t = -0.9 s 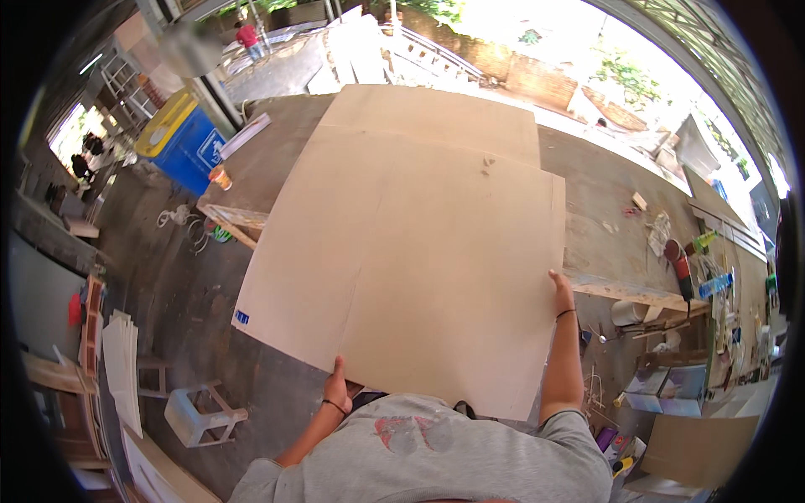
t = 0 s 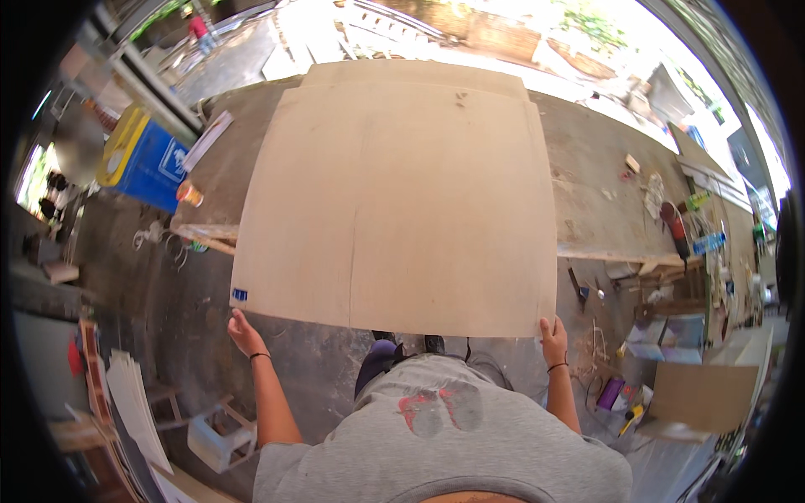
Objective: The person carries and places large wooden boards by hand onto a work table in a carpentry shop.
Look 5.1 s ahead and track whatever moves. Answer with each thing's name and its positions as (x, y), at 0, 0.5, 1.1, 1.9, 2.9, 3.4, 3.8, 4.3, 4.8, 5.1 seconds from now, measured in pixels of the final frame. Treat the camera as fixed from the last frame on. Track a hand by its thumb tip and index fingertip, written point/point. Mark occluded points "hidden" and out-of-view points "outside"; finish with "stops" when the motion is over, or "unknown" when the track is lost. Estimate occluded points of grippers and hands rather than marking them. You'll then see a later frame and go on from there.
large plywood board with blue corner sticker: (396, 204) (401, 181) (411, 156) (411, 161) (393, 163) (397, 155) (401, 156) (399, 165) stops
left hand: (236, 312)/(239, 315) (236, 280)/(241, 284) (241, 222)/(243, 238) (245, 227)/(254, 229) (263, 241)/(259, 236) (273, 245)/(260, 232) (265, 248)/(265, 233) (272, 246)/(266, 233) (274, 251)/(263, 239) (273, 253)/(261, 239)
right hand: (546, 312)/(547, 305) (559, 297)/(550, 298) (550, 239)/(549, 245) (541, 268)/(554, 250) (539, 264)/(561, 249) (547, 258)/(567, 241) (569, 256)/(564, 253) (561, 251)/(561, 250) (560, 253)/(563, 254) (560, 264)/(568, 260)

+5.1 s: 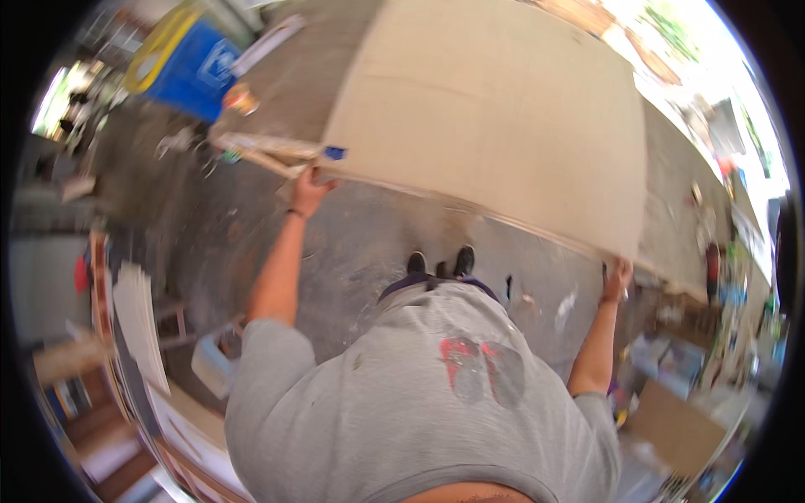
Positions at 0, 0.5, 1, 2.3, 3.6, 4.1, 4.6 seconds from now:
large plywood board with blue corner sticker: (496, 122) (523, 120) (525, 119) (513, 114) (511, 102) (482, 109) (471, 108)
left hand: (333, 182)/(318, 163) (317, 177)/(313, 162) (315, 175)/(310, 159) (322, 180)/(307, 166) (373, 237)/(342, 225) (397, 364)/(384, 370) (413, 330)/(417, 337)
right hand: (617, 258)/(622, 255) (603, 261)/(619, 251) (602, 260)/(616, 255) (604, 263)/(618, 256) (511, 116)/(506, 89) (581, 41)/(597, 40) (480, 28)/(499, 16)

